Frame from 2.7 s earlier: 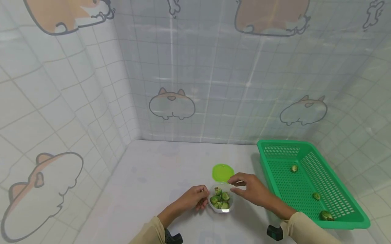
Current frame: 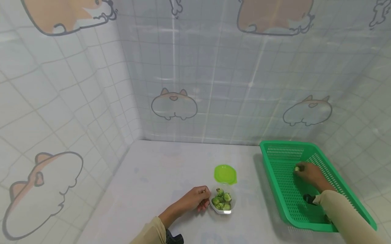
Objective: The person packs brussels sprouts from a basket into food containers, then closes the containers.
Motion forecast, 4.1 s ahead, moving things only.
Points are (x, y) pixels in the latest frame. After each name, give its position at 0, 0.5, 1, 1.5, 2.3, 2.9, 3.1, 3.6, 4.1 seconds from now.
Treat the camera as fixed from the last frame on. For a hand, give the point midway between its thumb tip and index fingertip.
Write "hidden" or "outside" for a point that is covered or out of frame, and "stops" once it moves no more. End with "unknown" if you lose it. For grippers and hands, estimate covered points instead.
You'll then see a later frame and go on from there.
small pale green brussels sprout: (298, 169) (298, 169) (298, 168) (289, 167) (272, 164) (252, 175) (245, 179) (233, 187) (224, 195)
right hand: (293, 170) (294, 171) (293, 169) (284, 168) (267, 166) (245, 178) (238, 182) (226, 191) (216, 199)

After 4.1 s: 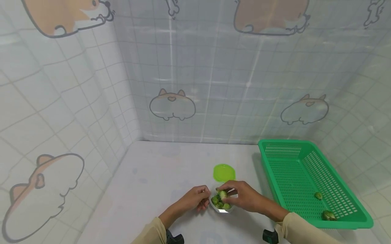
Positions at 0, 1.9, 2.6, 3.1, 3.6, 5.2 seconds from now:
right hand: (215, 199) (229, 194) (266, 173) (291, 173) (307, 175) unknown

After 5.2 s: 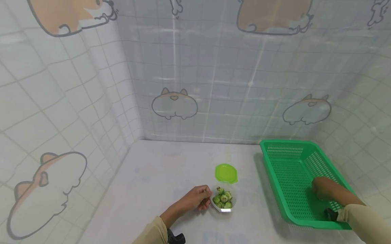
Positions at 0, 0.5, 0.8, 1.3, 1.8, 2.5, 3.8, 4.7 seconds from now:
small green brussels sprout: hidden (312, 189) (302, 181) (285, 174) (263, 179) (233, 186) (226, 190) (226, 189)

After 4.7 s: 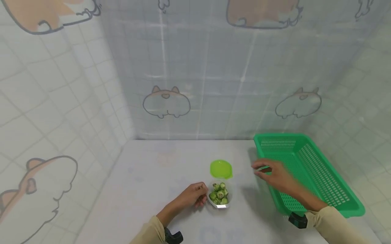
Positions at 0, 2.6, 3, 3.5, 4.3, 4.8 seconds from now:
large dark green brussels sprout: hidden hidden (304, 189) (287, 177) (253, 178) (233, 184)
right hand: (249, 174) (313, 204) (298, 190) (281, 178) (248, 180) (226, 187)

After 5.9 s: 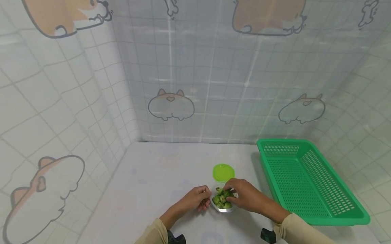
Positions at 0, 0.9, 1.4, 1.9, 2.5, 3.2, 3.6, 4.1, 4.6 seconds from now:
left hand: (205, 198) (203, 193) (206, 174) (205, 172) (205, 173) (205, 171) (209, 171) (203, 169) (207, 168)
right hand: (221, 198) (225, 184) (233, 170) (235, 175) (233, 175) (232, 173) (225, 171) (228, 168) (231, 169)

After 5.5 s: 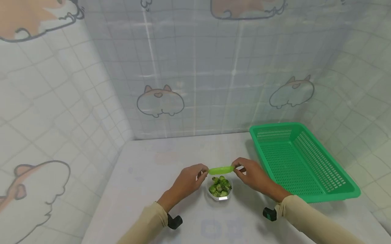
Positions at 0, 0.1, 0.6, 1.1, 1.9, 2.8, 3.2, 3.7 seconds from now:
lime green container lid: (221, 170) (221, 174) (221, 184) (221, 184) (221, 185) (222, 182) (222, 186) hidden
left hand: (203, 174) (202, 177) (203, 190) (209, 189) (210, 188) (213, 173) (215, 179) unknown
right hand: (228, 172) (228, 176) (227, 187) (224, 187) (223, 189) (224, 188) (221, 184) unknown

